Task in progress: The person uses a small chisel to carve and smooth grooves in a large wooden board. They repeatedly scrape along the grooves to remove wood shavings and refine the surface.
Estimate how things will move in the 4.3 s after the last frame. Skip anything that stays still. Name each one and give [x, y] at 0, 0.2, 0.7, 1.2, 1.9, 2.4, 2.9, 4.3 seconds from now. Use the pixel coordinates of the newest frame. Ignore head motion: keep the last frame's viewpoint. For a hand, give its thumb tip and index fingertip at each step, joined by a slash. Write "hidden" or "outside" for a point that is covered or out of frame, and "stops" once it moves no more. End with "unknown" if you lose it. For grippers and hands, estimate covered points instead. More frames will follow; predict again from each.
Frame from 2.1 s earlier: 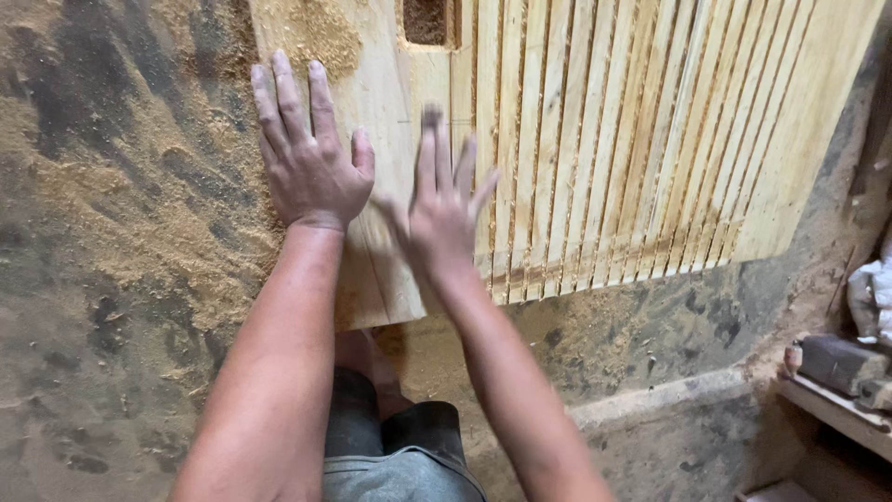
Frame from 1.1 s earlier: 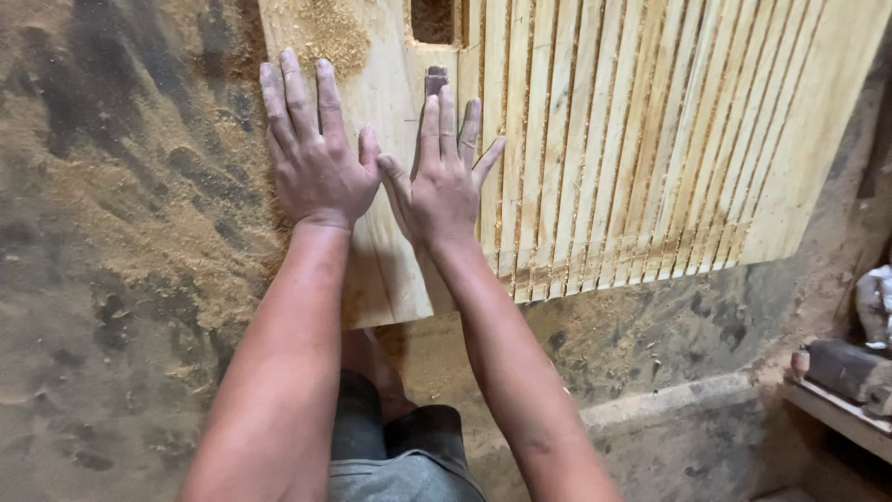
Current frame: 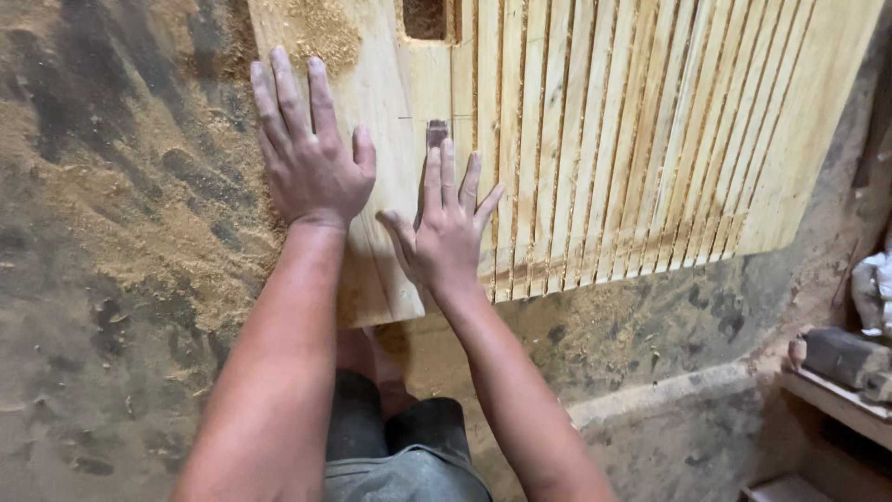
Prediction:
small dark folded sandpaper strip: [438, 137] [435, 83] [431, 67] [429, 69] [431, 133] [432, 116] [433, 89] [432, 124]
right hand: [375, 204]/[437, 143] [377, 163]/[438, 108] [373, 156]/[433, 97] [373, 158]/[431, 103] [375, 200]/[436, 138] [374, 182]/[437, 121] [376, 155]/[435, 87] [372, 182]/[434, 123]

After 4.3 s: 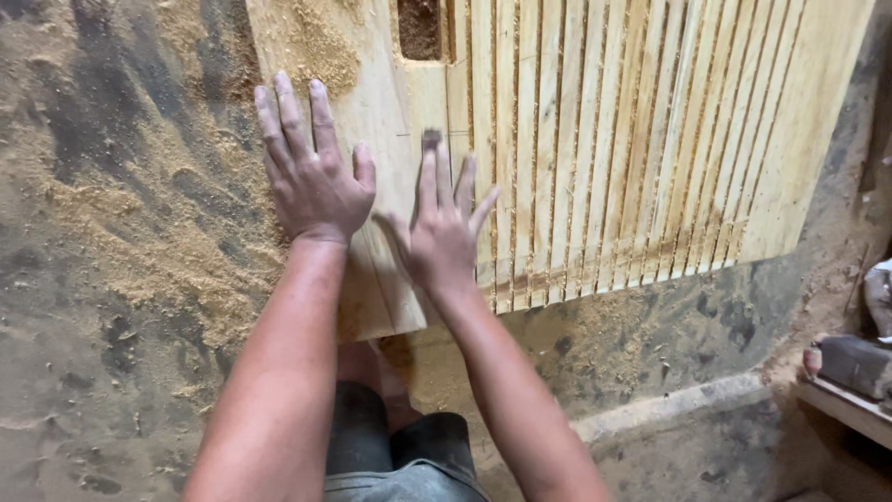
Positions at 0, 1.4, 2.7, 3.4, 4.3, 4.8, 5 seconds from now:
small dark folded sandpaper strip: [431, 144] [431, 138] [417, 37] [421, 145] [415, 50] [427, 93] [430, 110]
left hand: [358, 143]/[307, 80] [361, 117]/[307, 44] [357, 125]/[304, 57] [356, 127]/[304, 60] [356, 125]/[306, 62] [361, 120]/[308, 46] [362, 117]/[309, 44]
right hand: [373, 201]/[433, 142] [368, 207]/[433, 144] [350, 126]/[417, 61] [361, 223]/[418, 151] [352, 115]/[414, 57] [372, 158]/[429, 108] [373, 180]/[433, 120]

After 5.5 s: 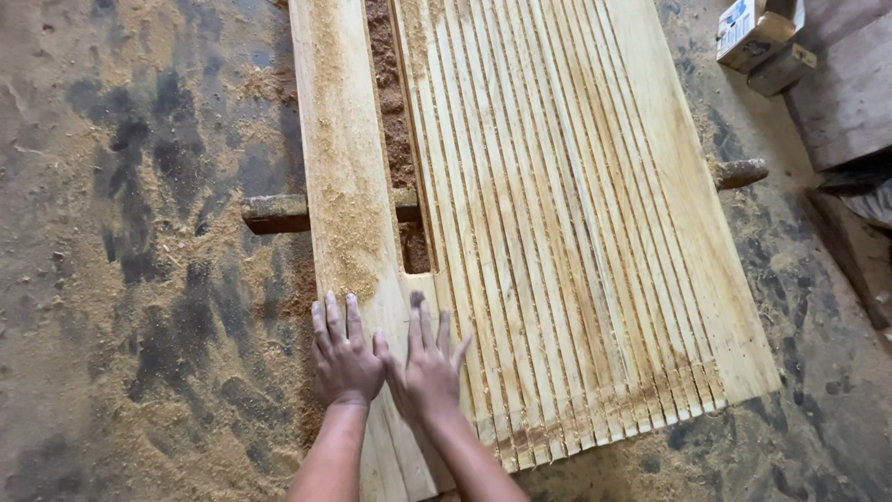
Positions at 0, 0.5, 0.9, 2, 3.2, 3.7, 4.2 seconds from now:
small dark folded sandpaper strip: [417, 303] [415, 311] [417, 331] [427, 407] [443, 401] [451, 381] [451, 381]
right hand: [378, 354]/[421, 314] [379, 352]/[418, 319] [377, 385]/[419, 336] [384, 461]/[428, 406] [403, 468]/[446, 417] [514, 346]/[545, 320] [538, 334]/[570, 313]

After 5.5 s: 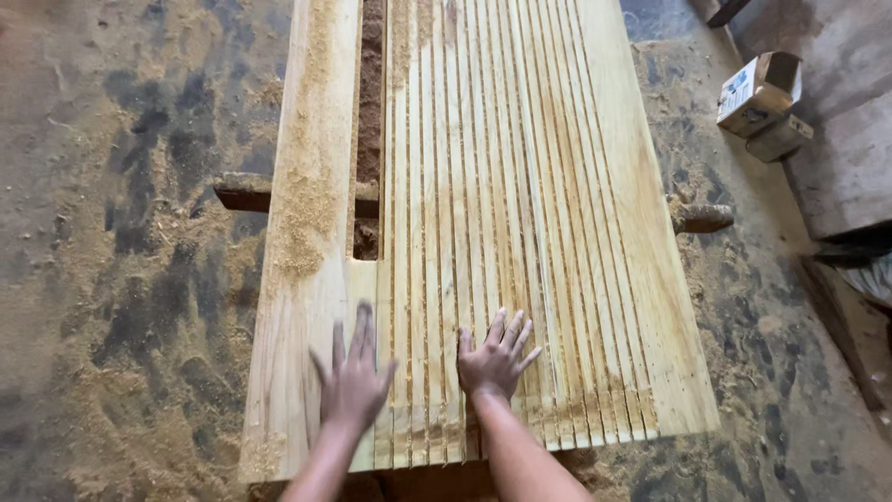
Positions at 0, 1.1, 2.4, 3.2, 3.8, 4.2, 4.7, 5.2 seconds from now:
small dark folded sandpaper strip: [365, 317] [361, 302] [363, 278] [362, 360] [362, 405] [361, 318] [360, 306] [359, 373]
left hand: [396, 362]/[369, 320] [395, 336]/[363, 296] [396, 314]/[365, 274] [396, 398]/[368, 350] [399, 437]/[369, 386] [391, 361]/[362, 318] [392, 343]/[364, 305] [384, 414]/[364, 368]

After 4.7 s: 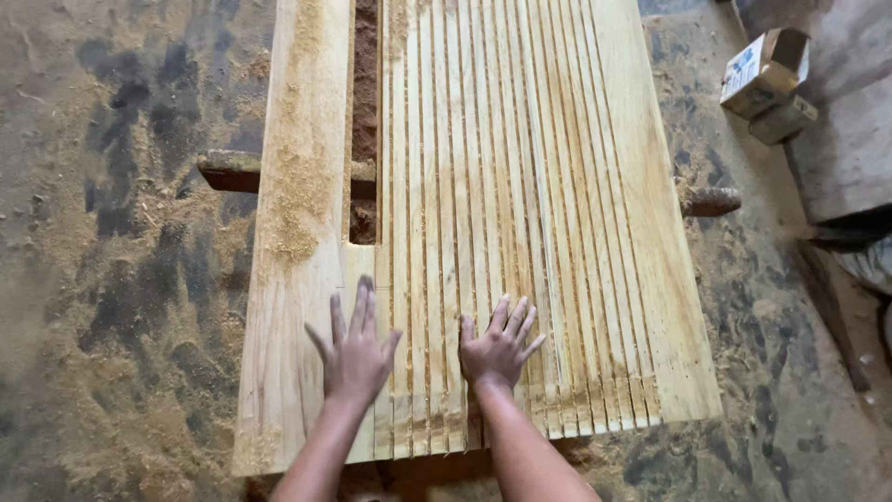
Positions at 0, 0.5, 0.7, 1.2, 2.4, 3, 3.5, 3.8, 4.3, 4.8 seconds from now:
small dark folded sandpaper strip: [365, 290] [366, 358] [368, 302] [364, 319] [345, 243] [342, 430] [352, 340] [353, 434] [345, 449] [386, 480]
left hand: [399, 329]/[370, 290] [391, 400]/[371, 354] [400, 349]/[371, 306] [395, 355]/[365, 316] [374, 283]/[349, 247] [351, 485]/[347, 440] [374, 391]/[355, 353] [350, 496]/[355, 446] [338, 494]/[335, 452] outside/[372, 487]
right hand: [470, 313]/[511, 296] [469, 312]/[509, 295] [470, 312]/[511, 295] [466, 313]/[507, 295] [457, 320]/[497, 302] [455, 326]/[495, 307] [456, 326]/[496, 309] [454, 327]/[495, 308] [452, 374]/[462, 376] [388, 479]/[388, 476]

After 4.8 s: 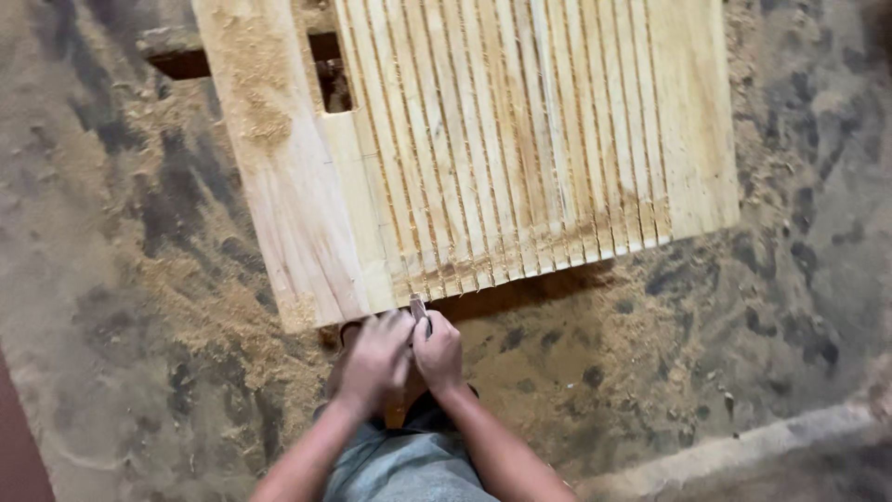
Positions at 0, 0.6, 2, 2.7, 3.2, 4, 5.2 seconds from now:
small dark folded sandpaper strip: [420, 312] [415, 295] [406, 269] [405, 261] [400, 244] [373, 84] [404, 234]
left hand: [401, 352]/[406, 319] [319, 178]/[279, 144] [318, 182]/[279, 143] [318, 178]/[279, 140] [315, 176]/[273, 136] [320, 182]/[281, 145] [324, 181]/[286, 143]
right hand: [421, 311]/[421, 309] [414, 299]/[417, 308] [410, 279]/[413, 281] [406, 265]/[408, 266] [401, 246]/[404, 248] [375, 86]/[378, 89] [404, 225]/[401, 230]

